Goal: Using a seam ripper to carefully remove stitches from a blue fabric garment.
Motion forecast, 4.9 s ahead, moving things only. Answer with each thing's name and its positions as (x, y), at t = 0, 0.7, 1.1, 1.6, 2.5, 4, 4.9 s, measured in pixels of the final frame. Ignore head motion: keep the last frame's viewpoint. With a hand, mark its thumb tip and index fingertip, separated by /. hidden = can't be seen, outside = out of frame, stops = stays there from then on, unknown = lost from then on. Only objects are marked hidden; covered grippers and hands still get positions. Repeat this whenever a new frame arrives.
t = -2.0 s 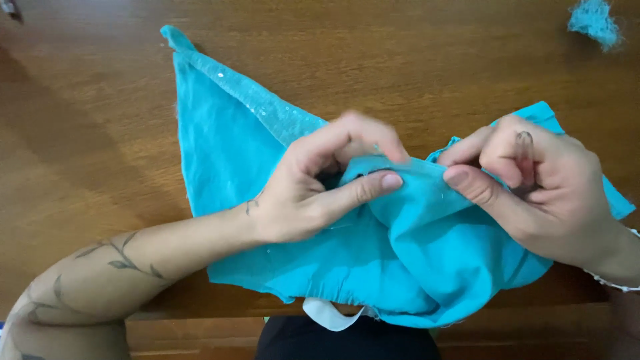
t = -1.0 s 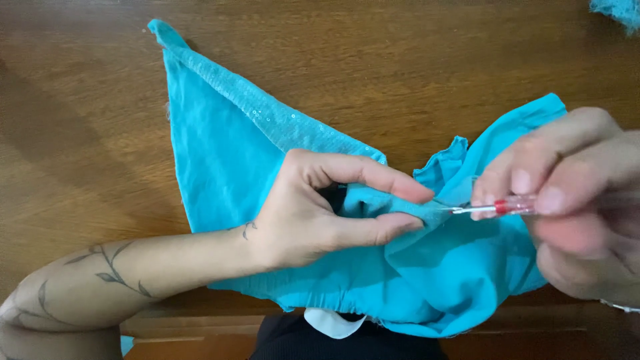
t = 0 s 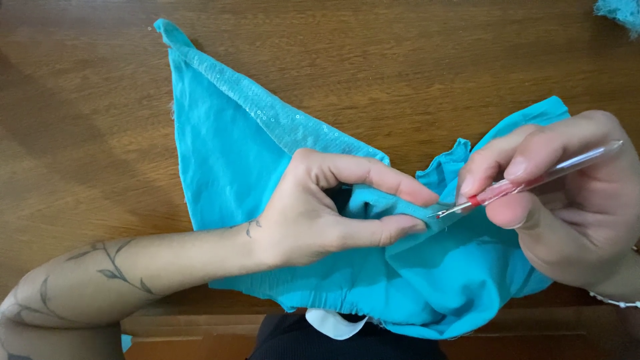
red and clear seam ripper: (525, 182) (521, 180) (498, 170) (470, 181) (519, 174) (478, 174) (476, 173)
left hand: (417, 231)/(427, 198) (418, 231)/(426, 200) (416, 232)/(427, 200) (414, 231)/(428, 202) (409, 226)/(425, 166) (411, 239)/(426, 191) (402, 237)/(429, 197)
right hand: (503, 209)/(524, 170) (492, 204)/(517, 170) (481, 193)/(492, 162) (450, 203)/(457, 180) (510, 194)/(509, 171) (470, 189)/(469, 174) (470, 185)/(466, 172)

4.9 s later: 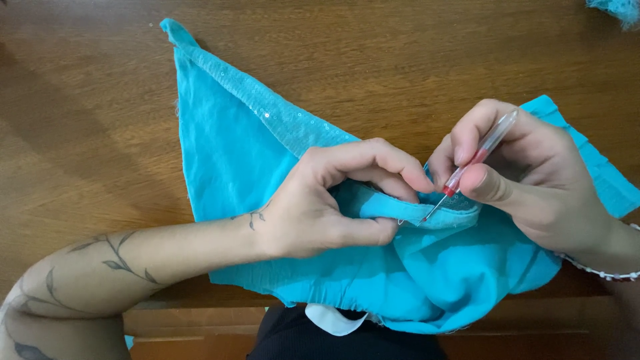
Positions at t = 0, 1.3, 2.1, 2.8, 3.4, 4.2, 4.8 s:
turquoise fabric garment: (408, 250) (398, 247) stops
red and clear seam ripper: (472, 164) (500, 170) (505, 168) (492, 167) (495, 173) (489, 168) (467, 159)
left hand: (399, 228)/(425, 187) (406, 221)/(398, 182) (405, 231)/(423, 194) stops
right hand: (465, 176)/(463, 164) (492, 190)/(496, 161) (493, 192)/(499, 160) (481, 192)/(485, 161) (485, 200)/(488, 164) (475, 191)/(483, 162) (463, 169)/(456, 156)

